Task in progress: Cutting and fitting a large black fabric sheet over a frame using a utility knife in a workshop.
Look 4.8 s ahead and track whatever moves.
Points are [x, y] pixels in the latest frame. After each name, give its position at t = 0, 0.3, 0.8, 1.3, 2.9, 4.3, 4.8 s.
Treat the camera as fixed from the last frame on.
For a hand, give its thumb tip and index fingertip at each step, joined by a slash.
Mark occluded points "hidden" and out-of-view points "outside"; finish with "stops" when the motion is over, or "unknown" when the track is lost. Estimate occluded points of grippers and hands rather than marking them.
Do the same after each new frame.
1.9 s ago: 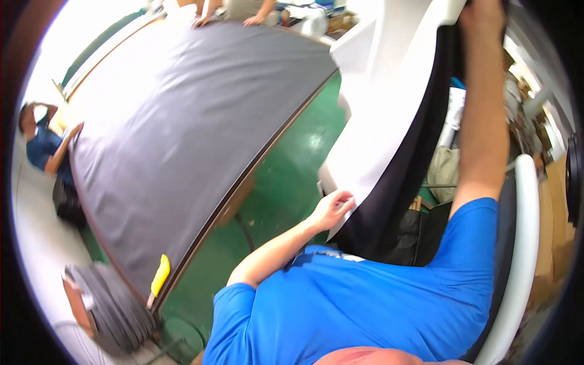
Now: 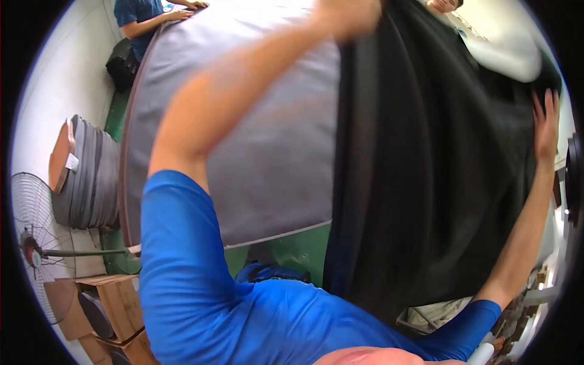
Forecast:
yellow utility knife: [161, 245] [161, 245] [161, 245] [161, 245] [161, 245] [153, 247] [158, 198]
black fabric sheet with white backing: [429, 164] [343, 100] [290, 118] [314, 141] [353, 128] [224, 145] [228, 154]
left hand: [359, 17]/[347, 12] outside [181, 86]/[177, 83] [253, 196]/[256, 194] [232, 190]/[218, 178] [215, 277]/[216, 270] [176, 286]/[176, 276]
right hand: [545, 103]/[545, 97] [424, 92]/[435, 67] [381, 186]/[387, 177] [402, 198]/[403, 193] [438, 178]/[441, 178] [166, 246]/[153, 239] [158, 203]/[155, 182]

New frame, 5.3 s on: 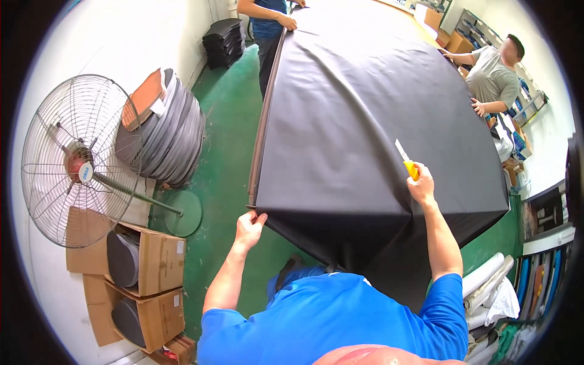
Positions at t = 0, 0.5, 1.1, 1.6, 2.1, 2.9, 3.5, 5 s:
yellow utility knife: [410, 166] [408, 179] [408, 179] [408, 179] [412, 176] [321, 170] [263, 204] [446, 207]
black fabric sheet with white backing: [374, 137] [397, 146] [429, 143] [395, 128] [348, 122] [319, 138] [312, 142] [386, 163]
left hand: [265, 215]/[258, 225] [246, 213]/[242, 221] [230, 214]/[228, 220] [243, 215]/[240, 221] [262, 213]/[258, 217] [266, 213]/[261, 215] [258, 207]/[240, 196] [388, 225]/[395, 200]
right hand: [412, 175]/[415, 163] [449, 157]/[458, 153] [483, 212]/[483, 215] [488, 210]/[488, 214] [418, 186]/[429, 168] [343, 178]/[335, 166] [275, 203]/[276, 200] [449, 209]/[448, 207]

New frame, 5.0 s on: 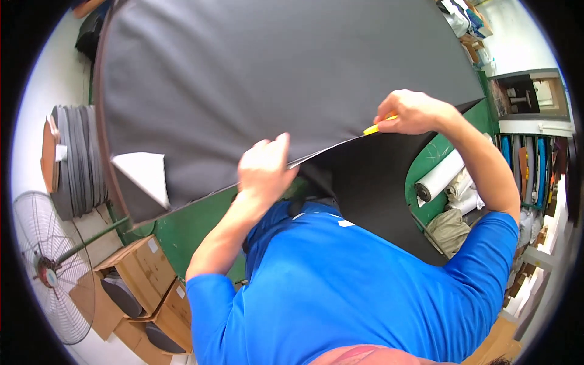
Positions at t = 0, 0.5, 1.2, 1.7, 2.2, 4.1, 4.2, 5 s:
yellow utility knife: [375, 128] [459, 102] [486, 99] [500, 99] [426, 38] [172, 191] stops
black fabric sheet with white backing: [274, 73] [387, 46] [390, 50] [388, 86] stops
black fabric sheet with white backing: hidden hidden hidden [422, 177] [422, 177] [387, 241] [389, 246] [361, 276]
left hand: [292, 169]/[286, 134] [266, 181]/[268, 150] [254, 191]/[252, 161] [254, 187]/[255, 154] [279, 178]/[274, 150] [299, 171]/[303, 149] [306, 185]/[313, 164] [274, 199]/[269, 196]
right hand: [384, 126]/[385, 119] [462, 105]/[462, 102] [492, 101]/[494, 98] [500, 99]/[502, 100] [426, 42]/[426, 39] [288, 183]/[288, 179] [290, 192]/[289, 188] [274, 245]/[272, 233]

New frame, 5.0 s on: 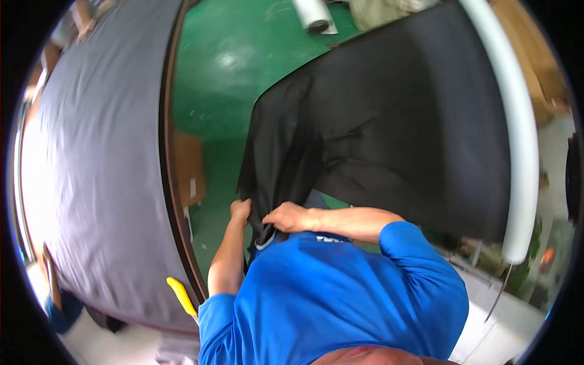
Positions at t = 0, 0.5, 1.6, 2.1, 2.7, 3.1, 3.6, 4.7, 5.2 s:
black fabric sheet with white backing: [374, 128] [400, 143] [420, 151] [410, 156] [418, 147] [420, 146] [408, 161] [420, 140] [419, 141]
left hand: [250, 197]/[248, 200] [196, 179]/[202, 180] [148, 132]/[151, 127] [186, 115]/[196, 117] [265, 158]/[268, 174] [251, 194]/[247, 197] [334, 197]/[321, 204] [304, 213]/[303, 218] [315, 215]/[312, 219]
right hand: [277, 222]/[265, 220] [391, 196]/[393, 188] [481, 237]/[475, 233] [386, 235]/[379, 236] [471, 231]/[467, 235] [492, 221]/[484, 226] [415, 225]/[417, 222] [489, 232]/[485, 238] [495, 227]/[492, 234]

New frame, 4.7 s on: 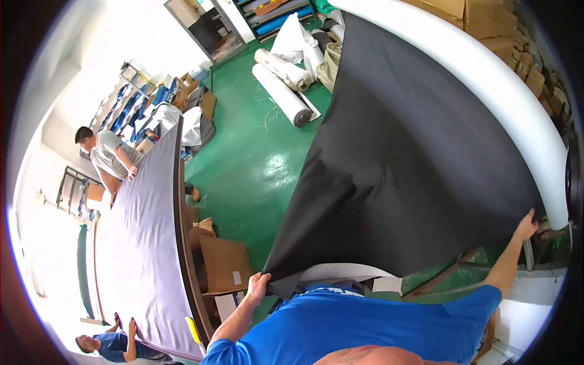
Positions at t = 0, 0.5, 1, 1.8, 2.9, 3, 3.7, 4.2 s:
black fabric sheet with white backing: [392, 173] [391, 176] [372, 194] [387, 180] [396, 178] [392, 180] [368, 184] [358, 188]
left hand: [267, 275]/[270, 280] [275, 276]/[277, 280] [289, 270]/[289, 274] [305, 263]/[302, 269] [310, 266]/[304, 272] [311, 265]/[305, 271] [291, 263]/[292, 270] [364, 221]/[360, 228]
right hand: [533, 208]/[534, 219] [532, 198]/[537, 209] [375, 259]/[381, 254] [302, 283]/[310, 280] [462, 219]/[467, 217] [437, 230]/[442, 228] [283, 283]/[293, 280] [356, 243]/[361, 249]

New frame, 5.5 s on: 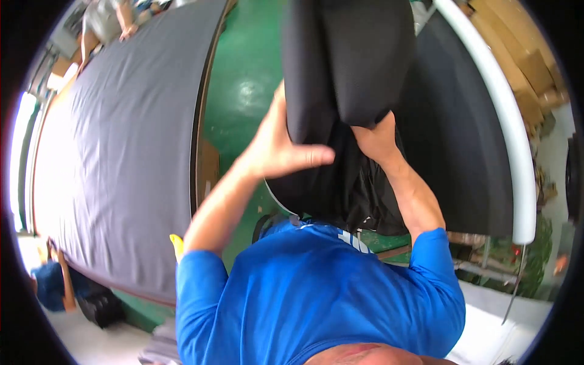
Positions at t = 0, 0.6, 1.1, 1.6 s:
black fabric sheet with white backing: [347, 96] [288, 100] [393, 57] [415, 73]
left hand: [336, 152]/[305, 73] outside [350, 127]/[315, 105] [361, 138]/[352, 134]
right hand: [342, 116]/[340, 102] [267, 57]/[279, 24] outside [472, 28]/[463, 22]

